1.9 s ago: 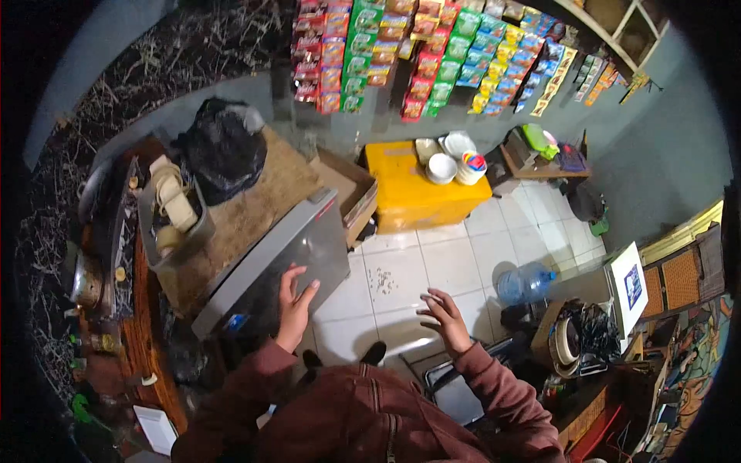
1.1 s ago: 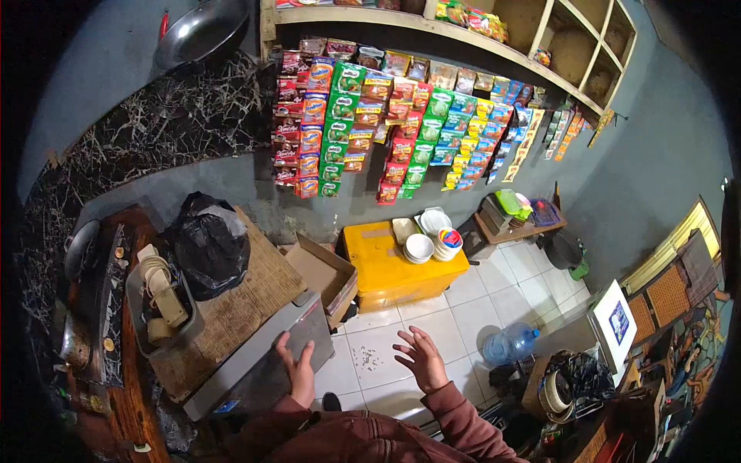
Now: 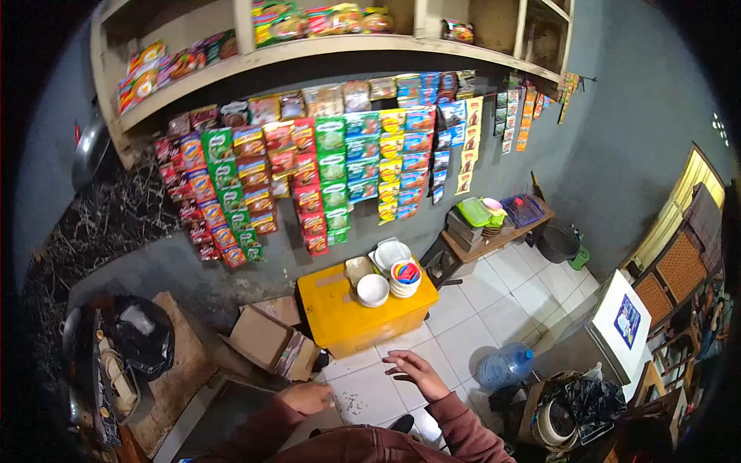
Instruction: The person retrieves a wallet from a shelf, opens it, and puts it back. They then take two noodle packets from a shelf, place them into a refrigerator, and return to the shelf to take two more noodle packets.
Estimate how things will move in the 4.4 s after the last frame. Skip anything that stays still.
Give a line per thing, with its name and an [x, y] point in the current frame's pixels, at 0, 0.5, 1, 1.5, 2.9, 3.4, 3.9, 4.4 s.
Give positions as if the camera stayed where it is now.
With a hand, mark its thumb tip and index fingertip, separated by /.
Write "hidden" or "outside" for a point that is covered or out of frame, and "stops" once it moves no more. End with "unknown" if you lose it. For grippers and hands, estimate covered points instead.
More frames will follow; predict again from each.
black and orange noodle packet: hidden [422, 23] [422, 23] [422, 23] [408, 21] [419, 22] [460, 12] [374, 149]
black and red noodle packet: [459, 31] [459, 31] [459, 31] [459, 31] [458, 30] [461, 32] [481, 14] [486, 118]
left hand: [336, 404]/[334, 393] [409, 290]/[411, 275] [401, 191]/[401, 180] [432, 113]/[433, 102] [401, 27]/[401, 6] [411, 27]/[414, 9] [460, 20]/[454, 0] [413, 138]/[392, 125]
right hand: [399, 359]/[390, 354] [500, 282]/[483, 275] [503, 178]/[488, 172] [492, 108]/[487, 98] [467, 34]/[459, 17] [468, 35]/[463, 25] [484, 20]/[486, 9] [495, 116]/[488, 106]

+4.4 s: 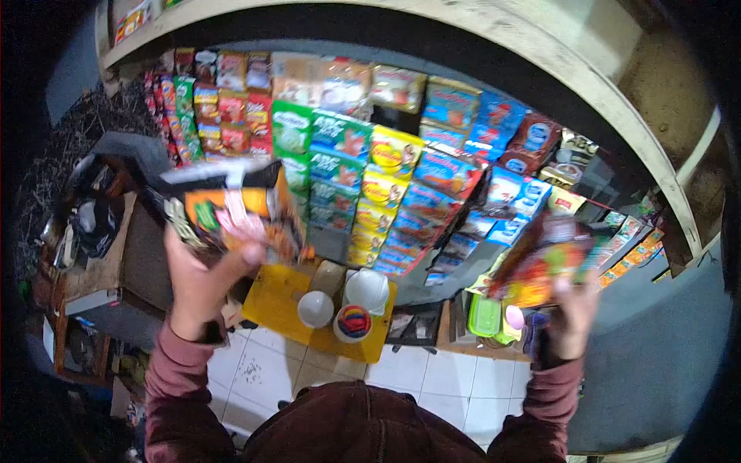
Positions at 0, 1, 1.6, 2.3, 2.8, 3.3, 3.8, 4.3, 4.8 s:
black and orange noodle packet: [237, 212] [176, 358] [140, 342] [90, 368] [80, 346] [68, 329] [67, 326] [74, 319] [74, 317]
black and red noodle packet: [544, 262] [222, 340] [177, 312] [101, 333] [86, 310] [84, 303] [80, 308] stops
left hand: [254, 246]/[227, 199] [160, 352]/[166, 346] [125, 334]/[130, 330] [74, 364]/[79, 359] [62, 340]/[70, 337] [56, 318]/[59, 316] [57, 315]/[62, 314] [63, 308]/[67, 307] [64, 310]/[69, 305]
right hand: [556, 278]/[568, 242] [217, 332]/[218, 333] [169, 303]/[171, 305] [90, 326]/[94, 323] [75, 301]/[80, 301] [73, 293]/[80, 295] [70, 300]/[78, 298] stops

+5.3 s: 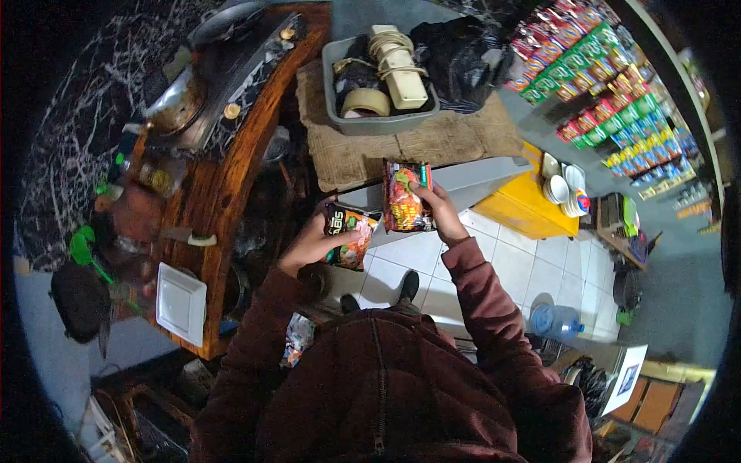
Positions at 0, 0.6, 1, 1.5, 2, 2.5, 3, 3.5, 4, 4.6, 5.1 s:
black and orange noodle packet: [351, 235] [336, 242] [332, 265] [350, 275] [436, 263] [433, 219] [431, 208] [440, 204] [434, 207] [442, 213] hidden
black and red noodle packet: [408, 196] [426, 245] [434, 247] [466, 275] [514, 289] [455, 263] [442, 262] [444, 267] [441, 266] [441, 250] [442, 209]
grey refrigerator door: [446, 188] [446, 188] [453, 200] [486, 241] [509, 261] [528, 316] stops
left hand: [357, 236]/[344, 204] [343, 240]/[338, 201] [340, 266]/[346, 233] [350, 275]/[358, 262] [429, 268]/[423, 238] [432, 219]/[424, 206] [436, 209]/[427, 190] [436, 208]/[441, 196] [430, 217]/[437, 207] [435, 263]/[437, 239] [429, 218]/[434, 198]
right hand: [413, 185]/[407, 183] [429, 233]/[424, 229] [448, 236]/[436, 230] [480, 266]/[472, 260] [523, 290]/[518, 282] [458, 263]/[455, 260] [446, 261]/[446, 259] [447, 267]/[445, 263] [446, 266]/[443, 264] [443, 254]/[441, 251] [447, 238]/[451, 235]

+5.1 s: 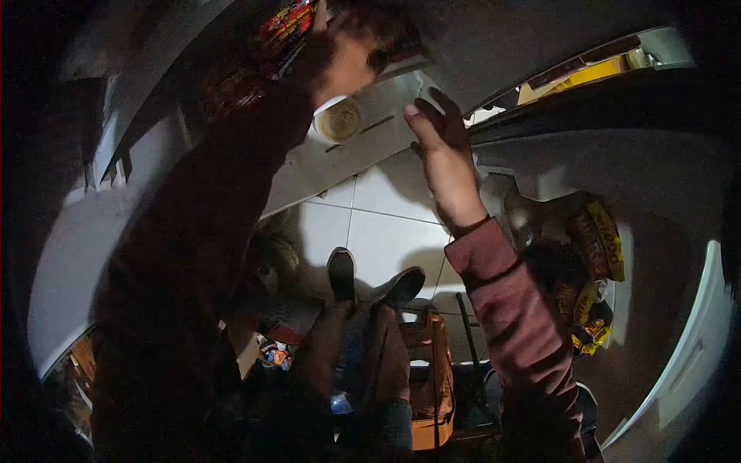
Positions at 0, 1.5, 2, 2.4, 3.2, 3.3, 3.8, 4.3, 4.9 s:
grey refrigerator door: [643, 266] [643, 266] [643, 266] [643, 266] [643, 266] [643, 266] [655, 363] [618, 329] [518, 338]
left hand: [370, 75]/[364, 28] [284, 27]/[277, 15] [302, 55]/[304, 28] [337, 7]/outside [471, 252]/[485, 199] [499, 412]/[532, 377] unknown
right hand: [415, 106]/[434, 94] [427, 170]/[422, 159] [424, 171]/[420, 158] [418, 185]/[415, 170] [478, 386]/[477, 352] outside unknown

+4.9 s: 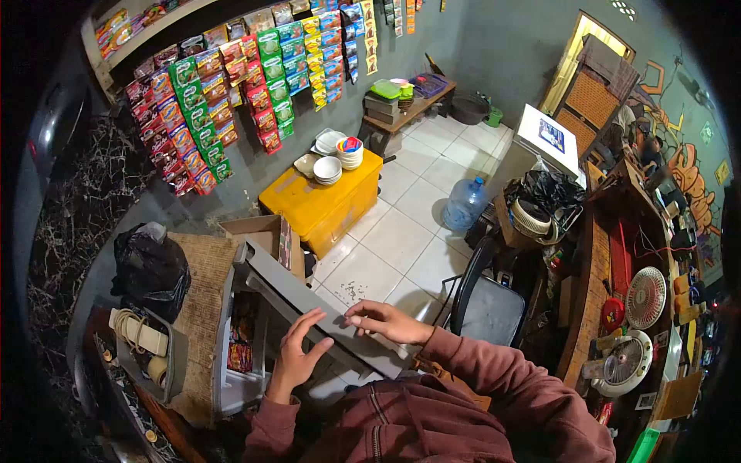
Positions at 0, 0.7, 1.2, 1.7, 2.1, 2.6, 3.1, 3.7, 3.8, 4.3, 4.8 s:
grey refrigerator door: [318, 315] [282, 336] [269, 326] [263, 329] [266, 333] [261, 325] stops
left hand: [331, 341]/[322, 315] [297, 386]/[289, 358] [282, 379]/[272, 354] [284, 362]/[277, 341] [286, 319]/[278, 311] [302, 272]/[296, 266] [295, 236]/[291, 225] [311, 193]/[311, 188] [322, 184]/[322, 179] [401, 110]/[400, 103] [387, 76]/[384, 69]
right hand: [354, 319]/[347, 316] [340, 326]/[338, 325] [344, 308]/[336, 306] [365, 302]/[356, 300] [408, 251]/[397, 253] [439, 213]/[428, 216] [389, 184]/[381, 186] [395, 156]/[389, 157] [405, 150]/[399, 151] [454, 114]/[447, 113] [436, 69]/[428, 68]

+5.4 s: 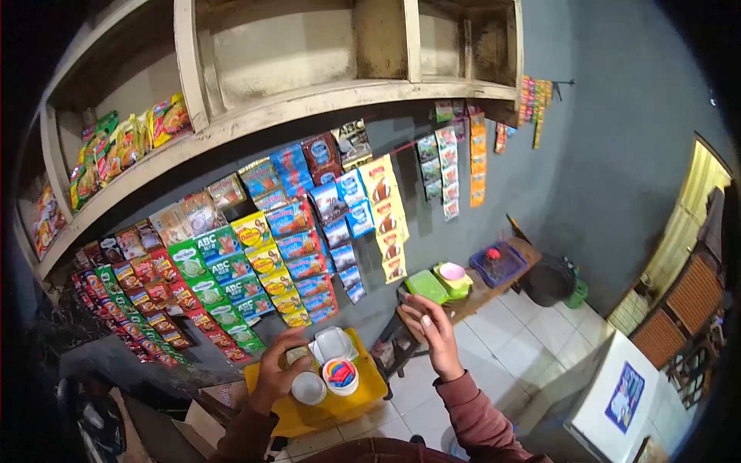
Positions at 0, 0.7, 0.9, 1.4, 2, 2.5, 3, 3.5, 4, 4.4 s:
yellow Indomie noodle packet: [125, 146] [125, 146] [125, 146] [125, 146] [125, 146] [123, 148] [119, 151] [147, 172] [151, 176] [178, 182]
green noodle packet: [86, 181] [86, 181] [86, 181] [86, 181] [86, 181] [86, 181] [86, 181] [86, 178] [96, 169] [77, 165]
left hand: [310, 362]/[307, 344] [266, 327]/[261, 304] [209, 318]/[200, 292] [102, 221]/[94, 198] [106, 171]/[101, 134] [111, 163]/[107, 136] [104, 170]/[97, 139] [78, 166]/[77, 132] [83, 185]/[83, 146] [74, 195]/[59, 166]
right hand: [424, 318]/[415, 296] [398, 239]/[380, 217] [349, 227]/[330, 199] [181, 234]/[165, 195] [158, 220]/[146, 184] [140, 210]/[131, 177] [128, 207]/[120, 148] [143, 193]/[141, 165] [147, 199]/[146, 170] [165, 203]/[176, 176]

